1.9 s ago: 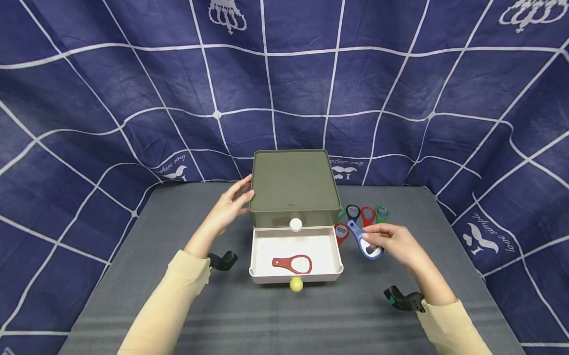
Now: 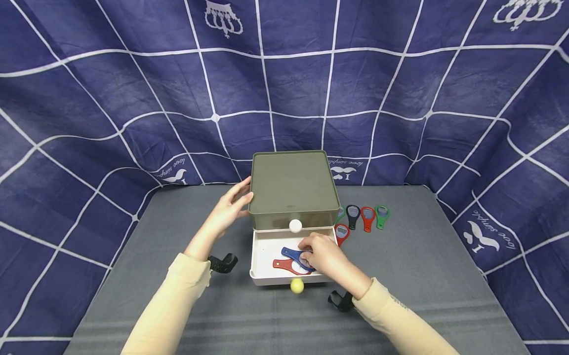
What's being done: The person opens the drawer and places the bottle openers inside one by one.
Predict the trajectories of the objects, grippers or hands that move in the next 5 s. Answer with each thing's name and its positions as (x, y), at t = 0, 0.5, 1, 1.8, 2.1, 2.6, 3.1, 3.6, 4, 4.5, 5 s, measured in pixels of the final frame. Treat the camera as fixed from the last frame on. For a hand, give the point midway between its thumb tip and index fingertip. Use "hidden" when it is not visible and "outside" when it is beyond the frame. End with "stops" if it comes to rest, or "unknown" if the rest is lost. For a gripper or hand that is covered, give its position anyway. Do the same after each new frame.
red bottle opener: (341, 234) (341, 234) (341, 234) (341, 234) (342, 234) (342, 233) (344, 235) (351, 236) (354, 230) (339, 240) (315, 246)
right hand: (298, 257) (311, 249) (343, 229) (349, 232) (344, 233) (345, 234) (344, 242) (352, 241) (355, 236) (340, 245) (315, 252)

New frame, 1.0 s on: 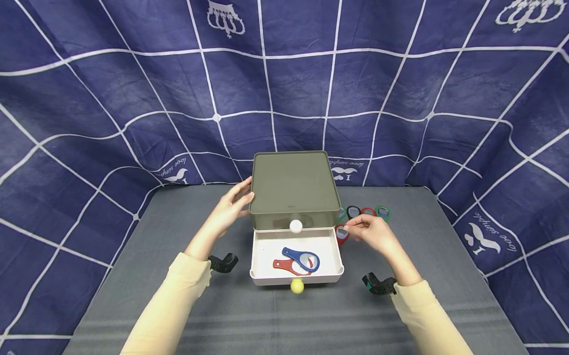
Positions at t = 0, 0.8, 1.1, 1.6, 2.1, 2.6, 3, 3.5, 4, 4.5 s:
red bottle opener: (341, 235) (341, 235) (342, 235) (343, 233) (345, 236) (352, 237) (355, 231) (339, 241) (316, 246) (304, 248)
right hand: (344, 230) (350, 233) (345, 233) (345, 235) (345, 243) (353, 242) (356, 237) (341, 246) (316, 253) (304, 252)

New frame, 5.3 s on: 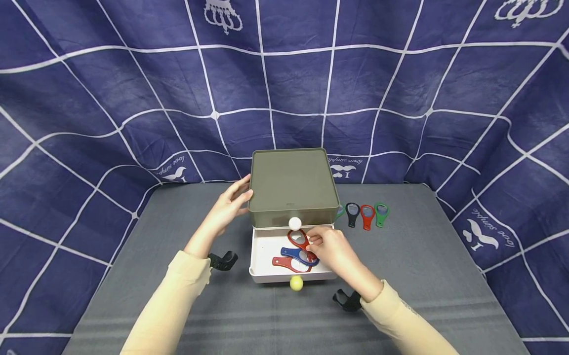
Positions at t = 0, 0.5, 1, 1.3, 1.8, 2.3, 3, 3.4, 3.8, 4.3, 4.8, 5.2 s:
white drawer with yellow knob: (296, 257) (296, 257) (296, 257) (296, 257) (296, 257) (295, 255) (294, 241) (293, 235) stops
red bottle opener: (292, 263) (292, 263) (292, 263) (292, 263) (292, 263) (291, 262) (288, 236) hidden hidden hidden hidden hidden
blue bottle opener: (301, 255) (301, 255) (301, 255) (301, 255) (301, 255) (300, 254) (302, 234) hidden hidden hidden hidden hidden
red bottle opener: (302, 243) (302, 243) (302, 243) (302, 243) (302, 243) (301, 242) (307, 231) hidden hidden hidden hidden hidden
right hand: (305, 246) (304, 262) (296, 302) (295, 308) (289, 296) (289, 291) (287, 260) (288, 249) (289, 245) (287, 248) (286, 262) (288, 257)

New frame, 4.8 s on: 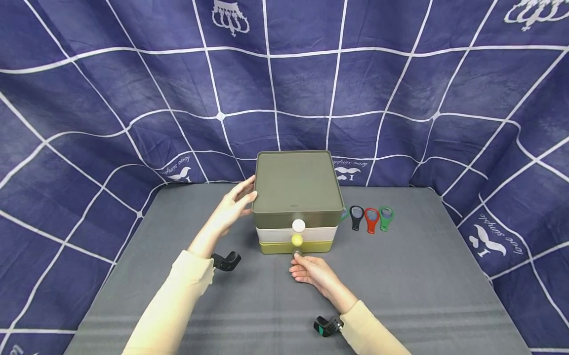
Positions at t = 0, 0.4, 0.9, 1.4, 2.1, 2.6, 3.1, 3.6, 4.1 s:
yellow drawer with olive knob: (297, 248) (297, 248) (296, 248) (296, 257) (296, 270) stops
right hand: (289, 264) (291, 259) (291, 259) (290, 278) (290, 305) (293, 307) (296, 315) (332, 302) (372, 244)

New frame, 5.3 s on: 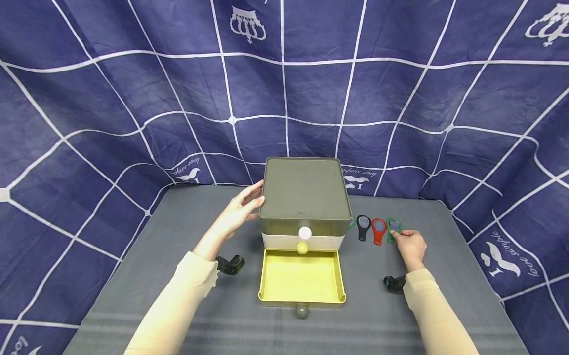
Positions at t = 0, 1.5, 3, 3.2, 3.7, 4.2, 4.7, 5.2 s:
green bottle opener: (393, 230) (390, 237) (301, 286) stops
right hand: (400, 236) (390, 248) (307, 297) (304, 294) (309, 286) (352, 251) (377, 235) (384, 235)

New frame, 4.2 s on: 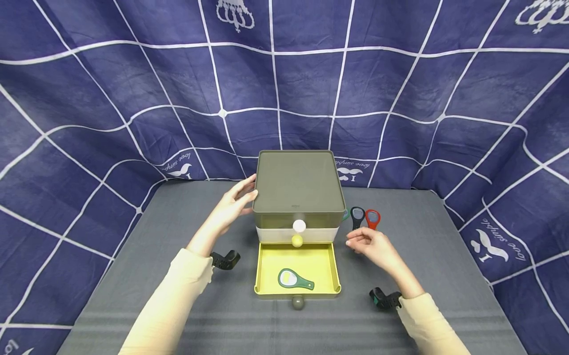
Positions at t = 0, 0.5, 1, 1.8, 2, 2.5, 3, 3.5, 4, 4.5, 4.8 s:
red bottle opener: (373, 220) (373, 220) (374, 222) (374, 223) (374, 224) (374, 228) (368, 242) (342, 258) (312, 267) (300, 268) (298, 269)
right hand: (346, 244) (370, 227) (377, 227) (376, 230) (377, 232) (375, 241) (369, 256) (346, 271) (318, 281) (305, 282) (302, 281)

